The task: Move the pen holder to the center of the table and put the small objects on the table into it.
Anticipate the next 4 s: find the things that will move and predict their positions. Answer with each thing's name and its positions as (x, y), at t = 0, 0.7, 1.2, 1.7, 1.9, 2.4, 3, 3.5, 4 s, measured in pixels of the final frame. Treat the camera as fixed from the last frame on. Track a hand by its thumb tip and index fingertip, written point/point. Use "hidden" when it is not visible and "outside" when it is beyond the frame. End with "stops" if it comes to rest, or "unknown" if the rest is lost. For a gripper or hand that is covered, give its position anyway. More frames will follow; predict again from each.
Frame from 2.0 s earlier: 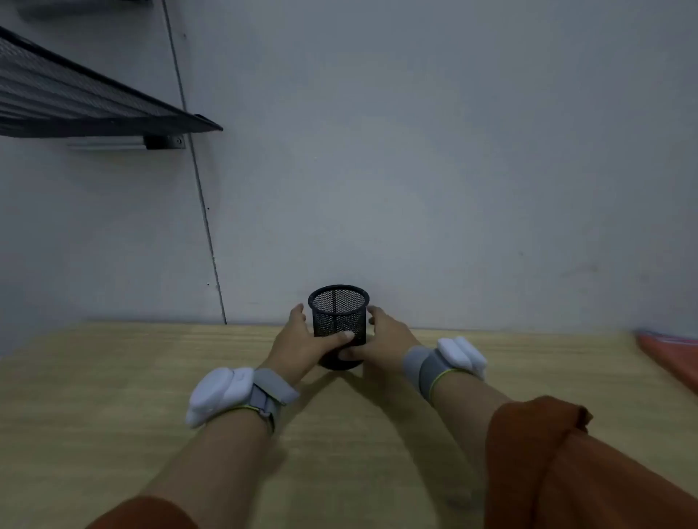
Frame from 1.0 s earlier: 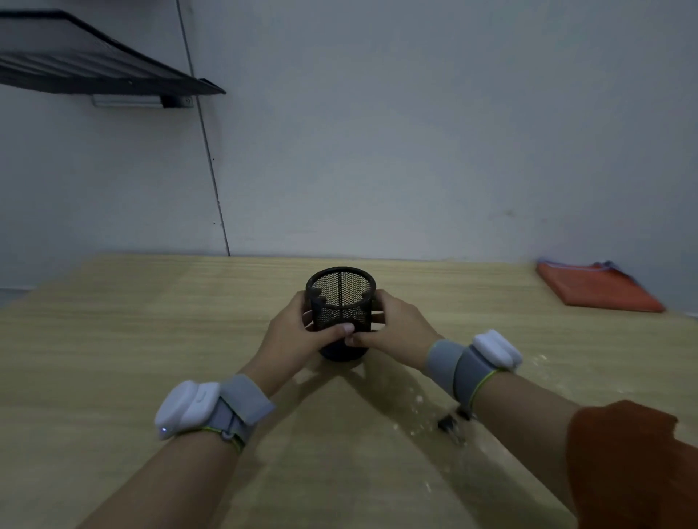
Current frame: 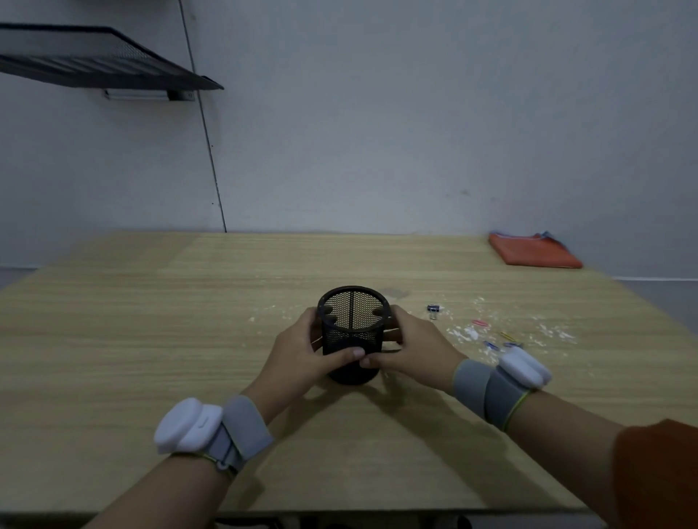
red paper clip: hidden (401, 336) (397, 303) hidden hidden hidden hidden hidden hidden
right hand: (360, 365)/(367, 312) (397, 332)/(395, 327) (389, 287)/(387, 285) (353, 305)/(351, 300) (394, 284)/(389, 282) (414, 328)/(415, 323) (342, 307)/(341, 296) (421, 308)/(411, 307) (419, 323)/(420, 325)

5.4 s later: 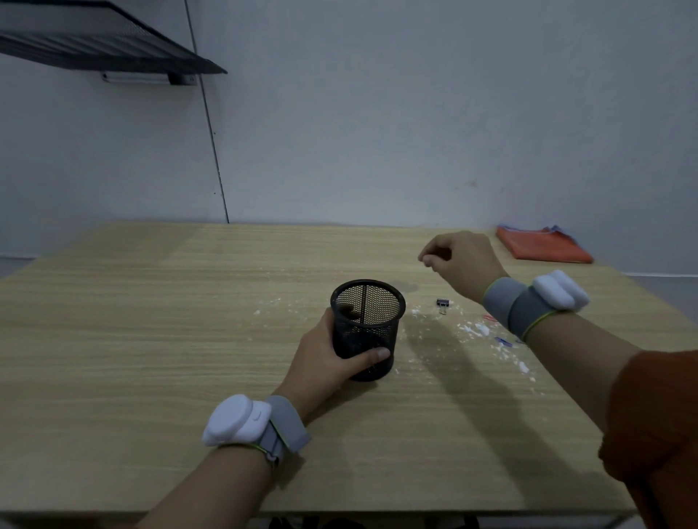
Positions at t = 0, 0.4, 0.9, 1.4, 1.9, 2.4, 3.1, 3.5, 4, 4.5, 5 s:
red paper clip: (489, 319) (489, 319) (489, 319) (489, 319) (489, 319) (489, 319) (459, 309) (374, 288) hidden hidden hidden
blue paper clip: (503, 341) (503, 341) (503, 341) (503, 341) (503, 341) (503, 341) (503, 341) (503, 341) (503, 341) (467, 318) (421, 289)
right hand: (427, 253)/(421, 256) (432, 290)/(439, 285) (433, 291)/(434, 293) (365, 288)/(361, 286) (439, 275)/(432, 275) (495, 310)/(493, 312) (462, 299)/(460, 302) (384, 278)/(379, 278) (511, 320)/(504, 323) (507, 328)/(508, 333) (422, 282)/(420, 285)

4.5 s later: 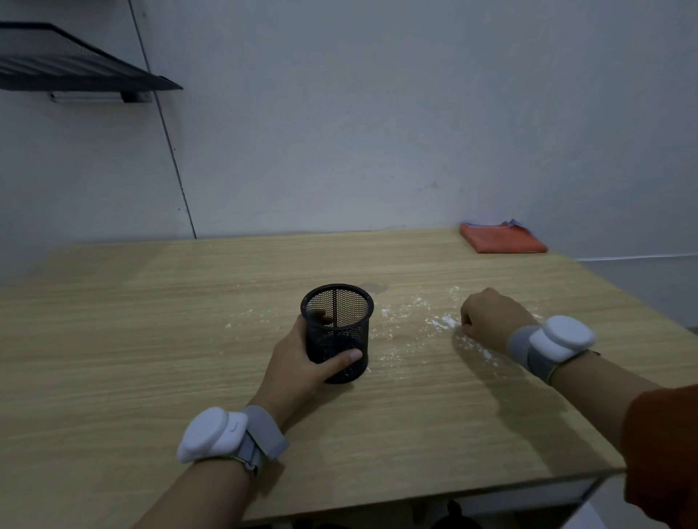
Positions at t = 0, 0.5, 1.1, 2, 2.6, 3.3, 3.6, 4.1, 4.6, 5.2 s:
blue paper clip: (431, 312) (384, 288) hidden hidden hidden hidden hidden hidden hidden hidden
blue paper clip: (487, 331) (487, 331) (487, 331) (457, 315) (435, 304) hidden hidden hidden hidden hidden
right hand: (471, 318)/(472, 323) (385, 281)/(384, 285) (472, 293)/(462, 295) (490, 318)/(490, 321) (435, 294)/(432, 298) (418, 270)/(410, 271) (487, 304)/(482, 310) (515, 325)/(514, 325) (477, 309)/(474, 313) (387, 272)/(384, 273)

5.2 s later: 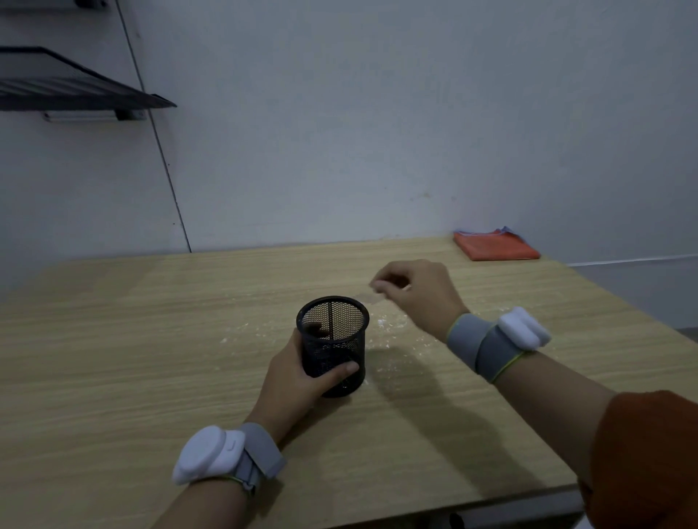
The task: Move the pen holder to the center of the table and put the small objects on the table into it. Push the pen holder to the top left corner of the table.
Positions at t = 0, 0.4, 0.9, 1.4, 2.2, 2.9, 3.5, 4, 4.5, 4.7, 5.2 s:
black mesh pen holder: (333, 345) (333, 345) (333, 344) (333, 345) (331, 344) (316, 322) (287, 265) (285, 244) stops
left hand: (353, 369)/(331, 330) (354, 370)/(332, 330) (355, 369)/(333, 328) (355, 369)/(333, 331) (351, 370)/(324, 322) (315, 349)/(303, 309) (284, 280)/(273, 257) (279, 255)/(270, 237) (277, 255)/(263, 241) (275, 266)/(266, 255) (314, 293)/(313, 284)
right hand: (381, 283)/(378, 284) (473, 315)/(464, 316) (485, 318)/(479, 323) (431, 302)/(428, 305) (366, 364)/(351, 320) (326, 355)/(323, 302) (291, 283)/(294, 253) (286, 257)/(291, 235) (292, 253)/(303, 235) (303, 256)/(310, 247) (333, 280)/(334, 274)

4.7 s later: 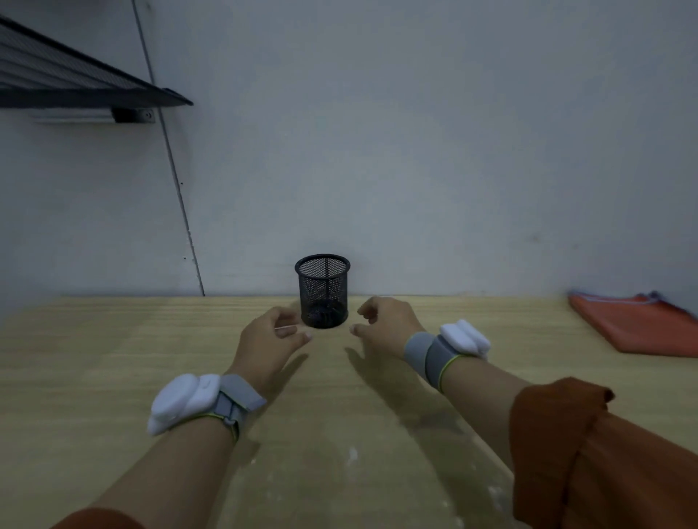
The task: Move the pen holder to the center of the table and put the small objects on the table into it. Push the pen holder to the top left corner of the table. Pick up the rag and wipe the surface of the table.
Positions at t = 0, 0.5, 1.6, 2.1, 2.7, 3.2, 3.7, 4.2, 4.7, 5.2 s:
orange rag with blue trim: (637, 324) (637, 324) (637, 324) (637, 324) (615, 328) (617, 335) (609, 348) (534, 430) outside outside
left hand: (308, 336)/(297, 317) (371, 419)/(370, 401) (681, 450)/(652, 430) (654, 356)/(617, 336) (619, 315)/(585, 308) (599, 313)/(594, 300) (582, 337)/(589, 308) (495, 442)/(509, 396) outside outside
right hand: (350, 324)/(360, 309) (405, 397)/(404, 379) outside outside/(694, 351) (680, 313)/(686, 308) (690, 315)/(690, 302) (691, 327)/(683, 328) (646, 410)/(650, 409) outside outside

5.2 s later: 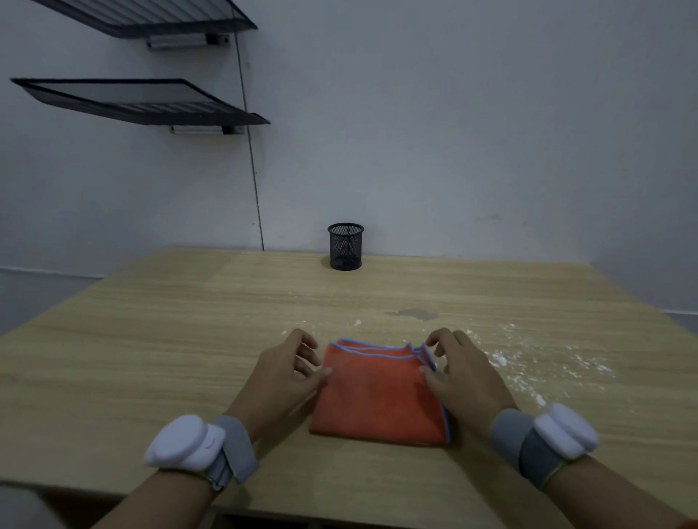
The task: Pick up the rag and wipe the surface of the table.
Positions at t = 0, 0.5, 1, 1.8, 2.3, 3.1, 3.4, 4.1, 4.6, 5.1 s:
orange rag with blue trim: (381, 395) (369, 393) (409, 364) (386, 334) (374, 332) (369, 302) (357, 308) (413, 376) (417, 392) (522, 384)
left hand: (327, 371)/(319, 352) (298, 347)/(280, 323) (297, 350)/(280, 326) (303, 345)/(286, 319) (307, 339)/(292, 313) (307, 338)/(293, 314) (307, 339)/(293, 313) (309, 340)/(293, 316) (350, 340)/(337, 313) (381, 338)/(364, 313)
right hand: (423, 365)/(424, 346) (337, 397)/(336, 359) (375, 365)/(384, 332) (356, 334)/(361, 310) (342, 334)/(343, 309) (340, 302)/(347, 285) (335, 310)/(332, 290) (389, 378)/(383, 342) (382, 395)/(381, 355) (471, 380)/(475, 341)

